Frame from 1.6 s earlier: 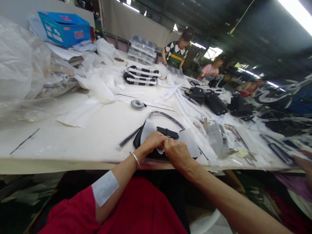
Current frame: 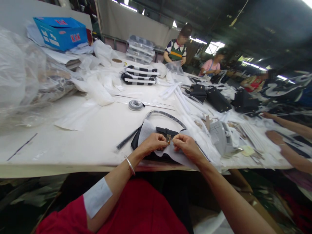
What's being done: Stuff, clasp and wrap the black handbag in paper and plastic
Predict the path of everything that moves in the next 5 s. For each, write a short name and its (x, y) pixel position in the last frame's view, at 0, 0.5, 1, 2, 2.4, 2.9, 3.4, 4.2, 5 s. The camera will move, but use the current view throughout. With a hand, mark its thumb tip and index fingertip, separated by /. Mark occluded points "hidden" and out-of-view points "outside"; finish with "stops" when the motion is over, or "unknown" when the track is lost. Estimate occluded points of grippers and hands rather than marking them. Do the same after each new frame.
left hand: (168, 145)/(165, 145) (167, 144)/(165, 145) (166, 144)/(165, 144) (161, 150)/(162, 147) (164, 151)/(164, 149) (163, 153)/(164, 150) (164, 153)/(167, 149) (169, 166)/(171, 150) (163, 159)/(172, 154)
right hand: (173, 140)/(174, 143) (203, 133)/(204, 144) (232, 158)/(232, 148) (169, 147)/(165, 147) (169, 147)/(167, 144) (170, 149)/(167, 147) (166, 148)/(164, 146) (169, 164)/(168, 151) (170, 148)/(165, 148)

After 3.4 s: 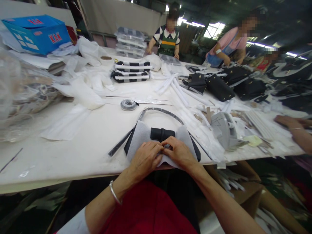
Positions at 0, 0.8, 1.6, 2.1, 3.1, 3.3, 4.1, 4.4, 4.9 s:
left hand: (160, 155)/(163, 150) (166, 168)/(167, 150) (160, 162)/(169, 155) (153, 160)/(167, 154) (151, 158)/(167, 151) (152, 160)/(167, 152) (159, 159)/(168, 158) (156, 159)/(166, 157) (155, 160)/(170, 153)
right hand: (162, 149)/(160, 147) (166, 166)/(164, 152) (166, 148)/(160, 150) (163, 148)/(162, 148) (165, 147)/(162, 149) (165, 147)/(162, 147) (165, 150)/(161, 150) (165, 151)/(164, 152) (164, 148)/(163, 149)

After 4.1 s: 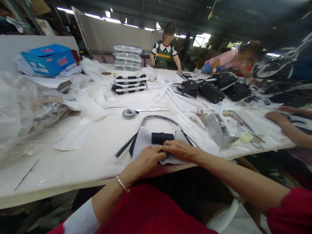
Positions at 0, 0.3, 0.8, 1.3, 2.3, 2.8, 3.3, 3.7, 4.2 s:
left hand: (160, 160)/(168, 158) (158, 160)/(167, 157) (157, 161)/(170, 153) (165, 167)/(169, 150) (157, 151)/(156, 138) (156, 149)/(156, 137) (164, 162)/(165, 140) (162, 159)/(161, 142) (160, 154)/(166, 149)
right hand: (166, 152)/(162, 151) (165, 152)/(164, 154) (165, 149)/(163, 151) (164, 141)/(164, 142) (172, 146)/(169, 136) (182, 159)/(170, 143) (183, 150)/(171, 143) (179, 148)/(170, 144) (183, 150)/(168, 145)

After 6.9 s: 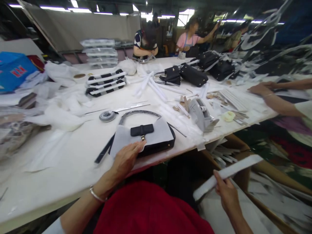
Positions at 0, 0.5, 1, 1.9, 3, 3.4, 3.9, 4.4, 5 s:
black handbag with white protective sheet: (142, 137) (141, 138) (142, 139) (142, 138) (142, 138) (139, 131) (138, 131) (138, 130) (140, 131)
folded white foam strip: (228, 174) (137, 159) (146, 155) (143, 155) hidden hidden hidden hidden hidden
left hand: (136, 151)/(145, 143) (134, 147)/(148, 144) (145, 156)/(147, 146) (135, 152)/(147, 144) (140, 154)/(145, 146) (135, 144)/(143, 137) (137, 145)/(142, 137) (138, 142)/(141, 135) (138, 145)/(144, 135)
right hand: (213, 172)/(215, 179) (146, 153)/(149, 155) (146, 156)/(147, 163) (161, 144)/(154, 144) (152, 152)/(144, 143) (153, 139)/(143, 134) (151, 138)/(145, 135) (152, 139)/(146, 135) (155, 147)/(147, 130)

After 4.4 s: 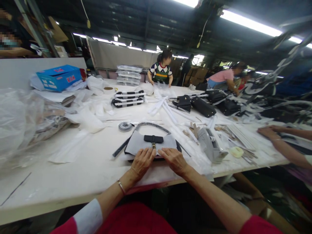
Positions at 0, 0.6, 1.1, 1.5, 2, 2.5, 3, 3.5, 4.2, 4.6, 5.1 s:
left hand: (151, 156)/(155, 151) (149, 160)/(157, 151) (152, 165)/(157, 150) (148, 161)/(152, 152) (148, 158)/(154, 152) (149, 158)/(154, 153) (149, 153)/(154, 151) (148, 152)/(154, 145) (148, 153)/(155, 149) stops
right hand: (165, 157)/(159, 152) (164, 166)/(159, 147) (164, 161)/(156, 149) (162, 160)/(156, 150) (166, 151)/(162, 153) (165, 163)/(160, 154) (163, 156)/(159, 148) (159, 149)/(157, 146) (160, 152)/(157, 152) (159, 157)/(156, 148) (196, 145)/(195, 146)

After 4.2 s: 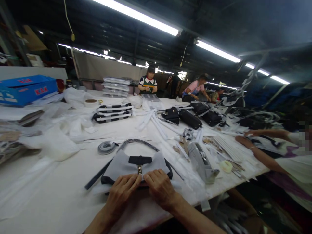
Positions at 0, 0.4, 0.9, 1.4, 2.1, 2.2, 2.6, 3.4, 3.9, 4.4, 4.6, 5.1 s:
black handbag with white protective sheet: (139, 168) (139, 170) (138, 169) (139, 168) (137, 147) (137, 146) (138, 150) (138, 171) (137, 172) (139, 171) (144, 171) (144, 170)
folded white foam strip: (137, 188) (138, 189) (139, 185) (140, 184) (141, 147) (140, 146) (142, 151) (142, 189) (141, 190) (143, 190) (147, 189) (148, 187)
thin translucent paper strip: hidden hidden hidden (184, 166) (163, 179) (158, 192) (152, 215) (130, 227) (133, 218) (136, 217) (141, 150) (146, 165)
left hand: (133, 185)/(142, 177) (132, 187)/(141, 180) (130, 185)/(141, 178) (130, 184)/(141, 177) (122, 164)/(122, 155) (122, 163)/(120, 154) (122, 166)/(121, 157) (137, 187)/(142, 181) (135, 186)/(140, 181) (137, 187)/(144, 181) (143, 185)/(149, 179) (144, 185)/(149, 181)
right hand: (148, 180)/(145, 181) (147, 188)/(143, 177) (188, 164)/(187, 165) (187, 165)/(186, 167) (163, 191)/(163, 195) (153, 207)/(157, 207) (152, 183)/(157, 169) (193, 169)/(192, 165) (145, 154)/(144, 148) (145, 151)/(145, 150) (146, 150)/(146, 149) (154, 171)/(153, 171)

